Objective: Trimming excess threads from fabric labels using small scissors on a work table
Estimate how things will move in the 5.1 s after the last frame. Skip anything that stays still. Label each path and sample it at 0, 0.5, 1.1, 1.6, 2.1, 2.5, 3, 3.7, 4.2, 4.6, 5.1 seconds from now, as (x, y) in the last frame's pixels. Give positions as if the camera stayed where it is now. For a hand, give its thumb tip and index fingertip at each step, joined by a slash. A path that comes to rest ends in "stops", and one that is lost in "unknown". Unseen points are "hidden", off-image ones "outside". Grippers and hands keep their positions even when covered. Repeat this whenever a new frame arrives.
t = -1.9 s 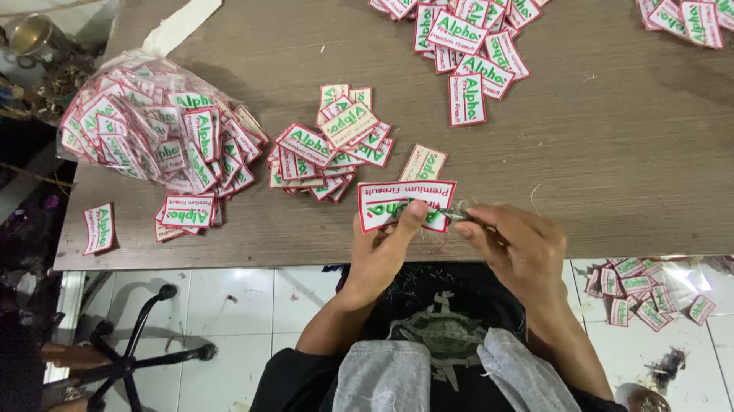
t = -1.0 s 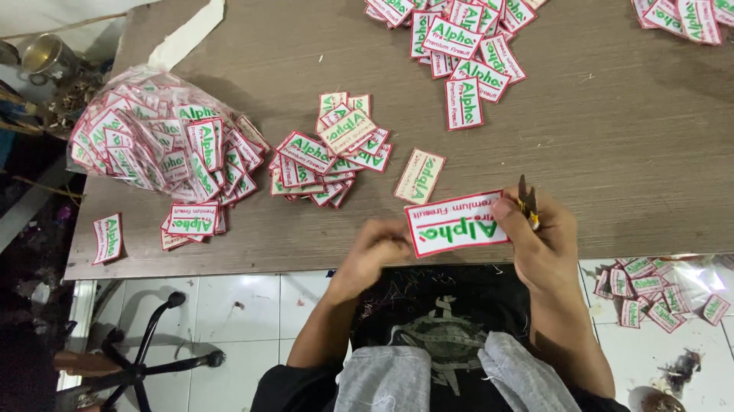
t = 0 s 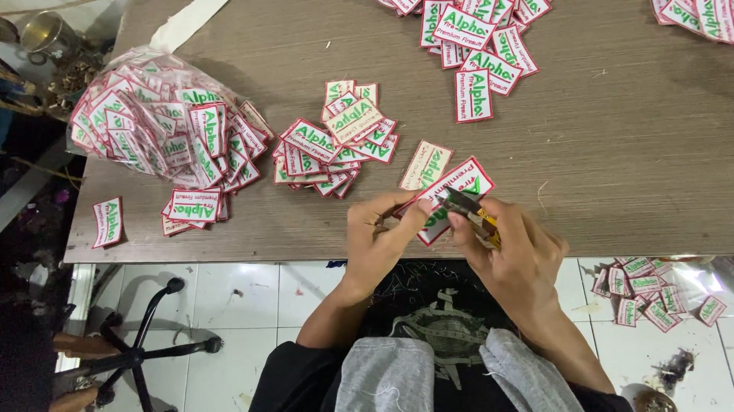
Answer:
yellow-handled thread snips: (473, 212) (465, 217) (517, 200) (531, 196) (471, 213) (473, 212) (463, 211) (530, 178) (556, 178) (568, 177) (493, 191)
red-bordered Alpha fabric label: (450, 201) (441, 204) (454, 204) (440, 214) (436, 206) (442, 208) (437, 206) (461, 197) (480, 183) (483, 178) (454, 233)
left hand: (426, 205)/(426, 195) (429, 209)/(433, 203) (429, 209)/(431, 203) (351, 180)/(419, 155) (428, 205)/(431, 208) (432, 211)/(434, 216) (425, 211)/(426, 224) (463, 241)/(470, 234) (433, 208)/(437, 222) (451, 225)/(439, 182) (430, 209)/(429, 199)
right hand: (456, 214)/(481, 208) (455, 220)/(476, 222) (507, 202)/(508, 220) (468, 204)/(507, 213) (456, 216)/(481, 221) (461, 215)/(481, 220) (454, 214)/(474, 222) (477, 166)/(478, 185) (518, 159)/(502, 174) (529, 161)/(510, 172) (509, 189)/(488, 195)

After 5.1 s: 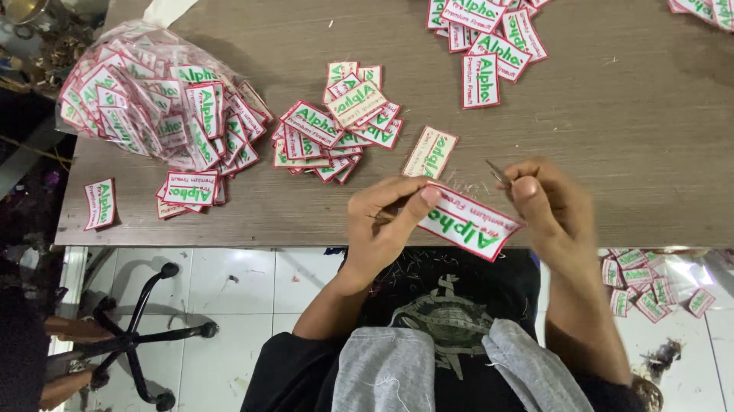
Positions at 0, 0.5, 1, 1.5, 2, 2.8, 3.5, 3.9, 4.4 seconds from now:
yellow-handled thread snips: (503, 179) (461, 200) (517, 179) (519, 184) (448, 183) (512, 167) (560, 169) (534, 171) (496, 159)
red-bordered Alpha fabric label: (464, 221) (470, 240) (462, 228) (451, 207) (446, 211) (449, 198) (457, 162) (434, 185) (415, 170)
left hand: (440, 196)/(439, 186) (443, 206)/(438, 216) (435, 199)/(441, 193) (426, 179)/(432, 184) (422, 187)/(426, 182) (407, 178)/(418, 185) (370, 168)/(401, 148) (462, 208)/(456, 191) (451, 190)/(441, 175)
right hand: (521, 178)/(498, 183) (469, 205)/(476, 216) (535, 198)/(508, 200) (480, 185)/(489, 204) (459, 181)/(457, 208) (504, 191)/(491, 183) (510, 173)/(512, 172) (479, 167)/(483, 166) (519, 156)/(476, 172)

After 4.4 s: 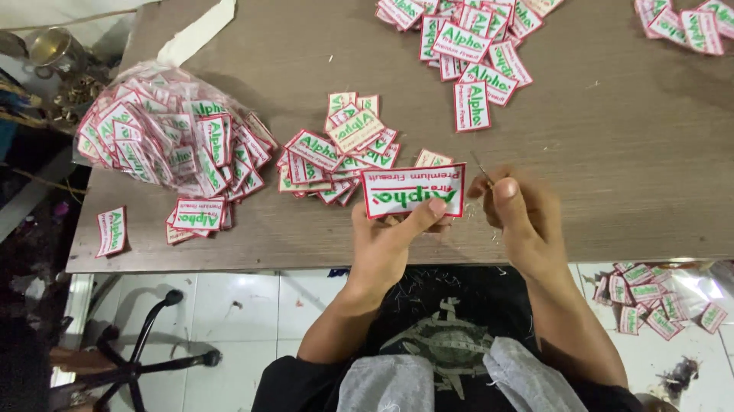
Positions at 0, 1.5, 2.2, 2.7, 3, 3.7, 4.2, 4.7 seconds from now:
yellow-handled thread snips: (486, 179) (593, 162) (686, 371) (490, 111) (490, 135) (471, 143) (464, 146) (485, 153)
red-bordered Alpha fabric label: (413, 191) (491, 37) (491, 37) (491, 37) (491, 37) (491, 37) (491, 37) hidden
red-bordered Alpha fabric label with cream back: (432, 160) (432, 160) (441, 165) (437, 146) (444, 149) (434, 157) stops
left hand: (446, 208)/(436, 194) (411, 191)/(410, 182) (450, 198)/(419, 173) (445, 171)/(437, 137) (449, 162)/(444, 152) (435, 151)/(440, 144) (439, 158)/(444, 151) (446, 164)/(446, 157)
right hand: (506, 175)/(469, 191) (545, 165)/(512, 159) (604, 379)/(600, 389) (481, 123)/(478, 135) (463, 141)/(474, 154) (458, 149)/(476, 139) (455, 151)/(472, 144) (464, 148)/(469, 154)

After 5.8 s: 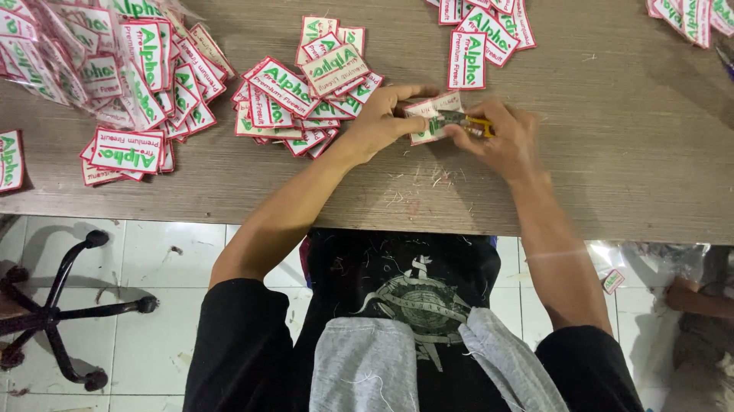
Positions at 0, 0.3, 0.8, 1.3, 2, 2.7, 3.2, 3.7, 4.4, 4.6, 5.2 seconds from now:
yellow-handled thread snips: (464, 121) (474, 129) (548, 73) (547, 77) (500, 98) (489, 126) (484, 127) (482, 128) (477, 143) (476, 151) (473, 144)
red-bordered Alpha fabric label with cream back: (436, 118) (437, 122) (445, 125) (444, 125) (434, 146) (427, 139) (427, 138) (427, 143) (423, 141) stops
left hand: (431, 126)/(440, 89) (430, 129)/(443, 91) (435, 131)/(442, 118) (435, 133)/(441, 119) (442, 144)/(445, 130) (434, 130)/(448, 112) stops
right hand: (448, 125)/(471, 116) (453, 123)/(471, 120) (519, 73)/(511, 84) (523, 72)/(516, 92) (496, 95)/(469, 116) (471, 127)/(491, 117) (464, 129)/(485, 120) (464, 133)/(480, 122) (459, 150)/(481, 140) (460, 155)/(480, 143) (455, 148)/(480, 141)

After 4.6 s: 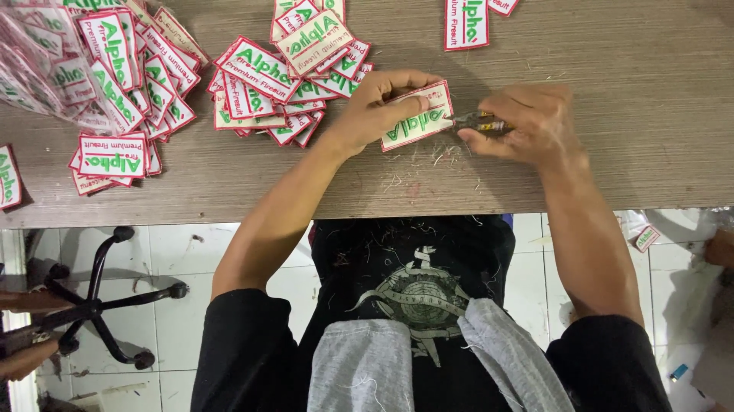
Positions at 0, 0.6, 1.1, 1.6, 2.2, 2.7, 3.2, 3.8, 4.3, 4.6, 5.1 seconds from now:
yellow-handled thread snips: (479, 122) (475, 115) (509, 86) (523, 75) (523, 73) (538, 103) (483, 114) (501, 111) (499, 123) (489, 121) (499, 120)
red-bordered Alpha fabric label with cream back: (416, 116) (415, 116) (436, 115) (453, 97) (464, 85) (475, 89) (449, 122) (448, 136) (458, 125) stops
left hand: (432, 104)/(444, 88) (431, 104)/(444, 87) (439, 106)/(443, 107) (437, 101)/(439, 103) (404, 52)/(408, 71) (446, 97)/(441, 91) (438, 98)/(443, 89) (447, 110)/(452, 108) (448, 104)/(455, 90) (446, 106)/(452, 83) (450, 108)/(456, 83)
right hand: (460, 129)/(484, 113) (455, 121)/(484, 110) (485, 75)/(481, 82) (503, 65)/(493, 82) (487, 75)/(506, 94) (496, 97)/(506, 100) (467, 117)/(491, 105) (465, 114)/(492, 99) (488, 119)/(496, 122) (476, 121)/(487, 127) (480, 120)/(503, 120)

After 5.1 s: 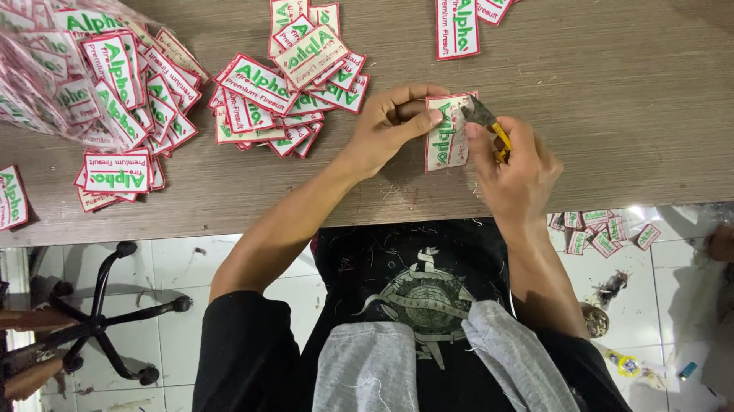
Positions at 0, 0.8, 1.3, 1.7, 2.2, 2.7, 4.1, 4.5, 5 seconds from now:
yellow-handled thread snips: (491, 126) (482, 129) (523, 138) (498, 130) (476, 136) (491, 138) (561, 108) (548, 132) (454, 184)
red-bordered Alpha fabric label with cream back: (451, 132) (449, 135) (460, 115) (455, 123) (437, 131) (444, 126) (459, 127) (491, 107) (460, 123)
left hand: (443, 116)/(448, 91) (442, 117)/(446, 89) (432, 110)/(440, 81) (449, 115)/(451, 95) (445, 128)/(446, 126) (438, 117)/(436, 122) (447, 123)/(444, 127) (398, 68)/(408, 71) (447, 107)/(445, 123)
right hand: (472, 126)/(494, 126) (463, 127)/(475, 147) (491, 143)/(485, 151) (466, 121)/(480, 109) (451, 124)/(460, 117) (490, 137)/(491, 138) (529, 95)/(511, 91) (514, 117)/(525, 115) (461, 171)/(450, 151)

